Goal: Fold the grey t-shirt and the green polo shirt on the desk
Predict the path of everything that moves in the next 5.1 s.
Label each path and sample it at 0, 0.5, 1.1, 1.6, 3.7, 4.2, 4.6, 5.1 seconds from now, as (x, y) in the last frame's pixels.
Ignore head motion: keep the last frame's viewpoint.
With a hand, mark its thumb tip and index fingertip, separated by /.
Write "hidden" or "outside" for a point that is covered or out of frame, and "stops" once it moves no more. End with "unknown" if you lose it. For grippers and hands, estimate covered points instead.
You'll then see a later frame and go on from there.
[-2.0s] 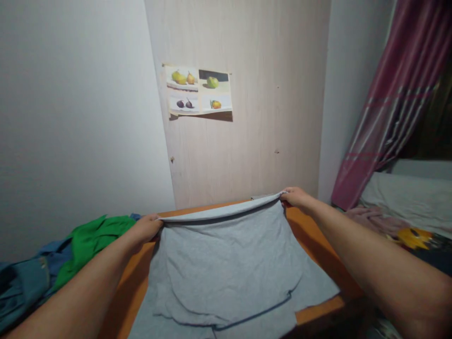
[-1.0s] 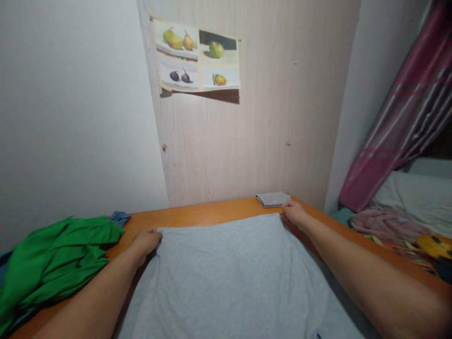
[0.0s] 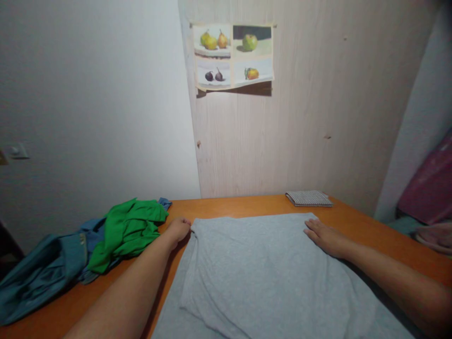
grey t-shirt: (261, 281) (253, 277) (248, 277) (245, 283) (255, 274) (260, 272) (264, 275) (259, 272)
left hand: (193, 228)/(190, 227) (189, 252)/(187, 244) (186, 261)/(193, 251) (186, 263)/(192, 250) unknown
right hand: (305, 231)/(305, 224) (256, 219)/(252, 217) (206, 224)/(202, 218) (204, 219)/(202, 218) (379, 268)/(389, 284) (386, 330)/(388, 336) outside (413, 336)/outside

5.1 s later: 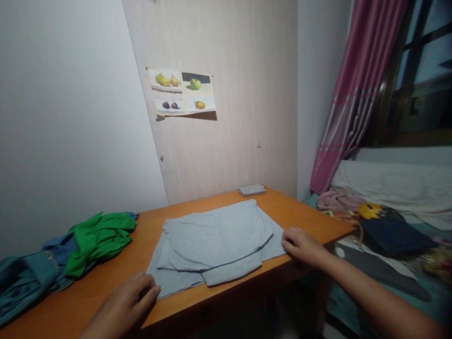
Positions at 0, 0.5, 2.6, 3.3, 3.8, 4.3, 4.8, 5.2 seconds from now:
grey t-shirt: (215, 241) (219, 237) (234, 238) (239, 236) (240, 235) (240, 235) (237, 233) (236, 234)
left hand: (162, 286)/(152, 301) (207, 245)/(204, 252) (249, 203)/(247, 203) (252, 198)/(248, 197) (252, 195)/(249, 197) (252, 198)/(248, 198) (248, 195)/(247, 198) (249, 202)/(251, 202)
right hand: (284, 242)/(285, 245) (277, 218)/(271, 219) (270, 221)/(268, 225) (268, 222)/(267, 225) (269, 222)/(267, 225) (269, 222)/(267, 225) (269, 222)/(267, 225) (271, 227)/(261, 217)

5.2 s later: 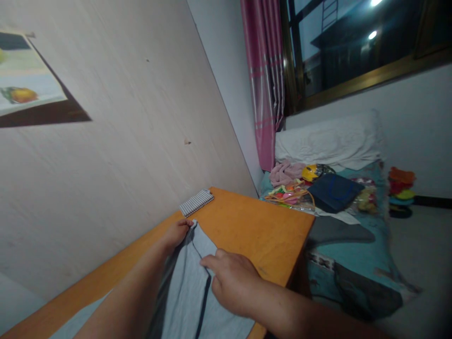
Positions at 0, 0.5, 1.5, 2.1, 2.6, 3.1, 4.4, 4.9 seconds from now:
grey t-shirt: (178, 301) (178, 303) (172, 324) outside outside outside (163, 336) outside
left hand: (190, 230)/(195, 227) (190, 229)/(195, 226) (187, 237)/(186, 230) (83, 337)/(94, 318) outside outside outside outside
right hand: (218, 278)/(201, 264) (212, 284)/(207, 283) (215, 278)/(213, 280) (219, 275)/(219, 277) (220, 277)/(222, 278) (221, 278)/(226, 278) (200, 227)/(196, 222) (203, 219)/(207, 221)

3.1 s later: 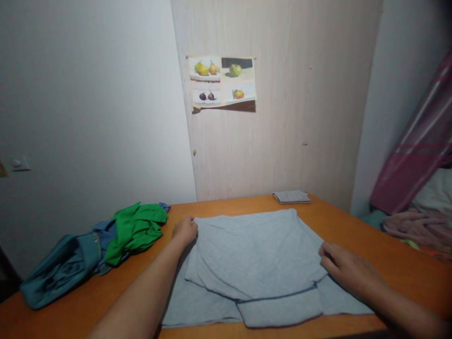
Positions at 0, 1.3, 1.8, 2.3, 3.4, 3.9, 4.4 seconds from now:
grey t-shirt: (254, 262) (252, 260) (249, 262) (248, 262) (243, 262) (242, 265) (241, 267)
left hand: (195, 225)/(196, 223) (197, 222)/(196, 222) (195, 218)/(193, 222) (194, 219)/(193, 218) (196, 223)/(194, 213) (195, 219)/(193, 215) (196, 220)/(197, 222)
right hand: (324, 259)/(326, 262) (292, 214)/(286, 209) (297, 210)/(298, 213) (280, 216)/(280, 212) (204, 225)/(210, 225) (205, 222)/(207, 221) (200, 227)/(200, 227)

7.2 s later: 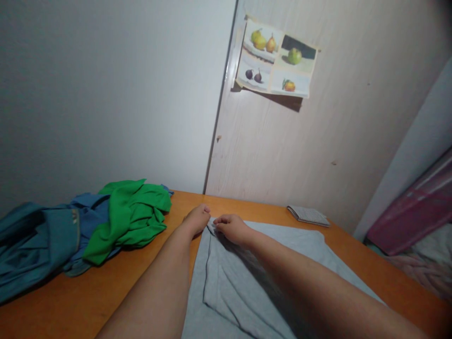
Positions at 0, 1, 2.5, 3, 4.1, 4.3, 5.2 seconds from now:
grey t-shirt: (258, 287) (259, 286) (260, 279) (263, 285) (277, 279) (286, 281) (308, 295)
left hand: (210, 216)/(210, 215) (221, 231)/(214, 220) (239, 238)/(229, 221) (238, 237)/(230, 221) (226, 287)/(214, 254) (249, 322)/(243, 301) outside
right hand: (218, 225)/(214, 227) (247, 238)/(250, 226) (291, 232)/(296, 227) (297, 237)/(300, 228) (344, 297)/(335, 274) (343, 296)/(333, 273) outside/(368, 329)

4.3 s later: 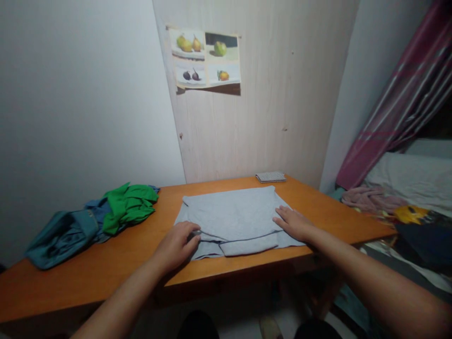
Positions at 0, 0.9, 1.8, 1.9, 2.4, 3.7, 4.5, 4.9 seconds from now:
left hand: (200, 237)/(201, 232) (229, 244)/(229, 248) (219, 252)/(210, 259) (218, 252)/(208, 259) (188, 250)/(181, 259) (179, 242)/(181, 242) (192, 241)/(193, 241) (192, 241)/(193, 241)
right hand: (274, 219)/(276, 210) (276, 236)/(270, 227) (286, 229)/(286, 230) (288, 229)/(288, 231) (289, 229)/(289, 231) (288, 229)/(289, 233) (289, 229)/(290, 231) (304, 219)/(302, 221)

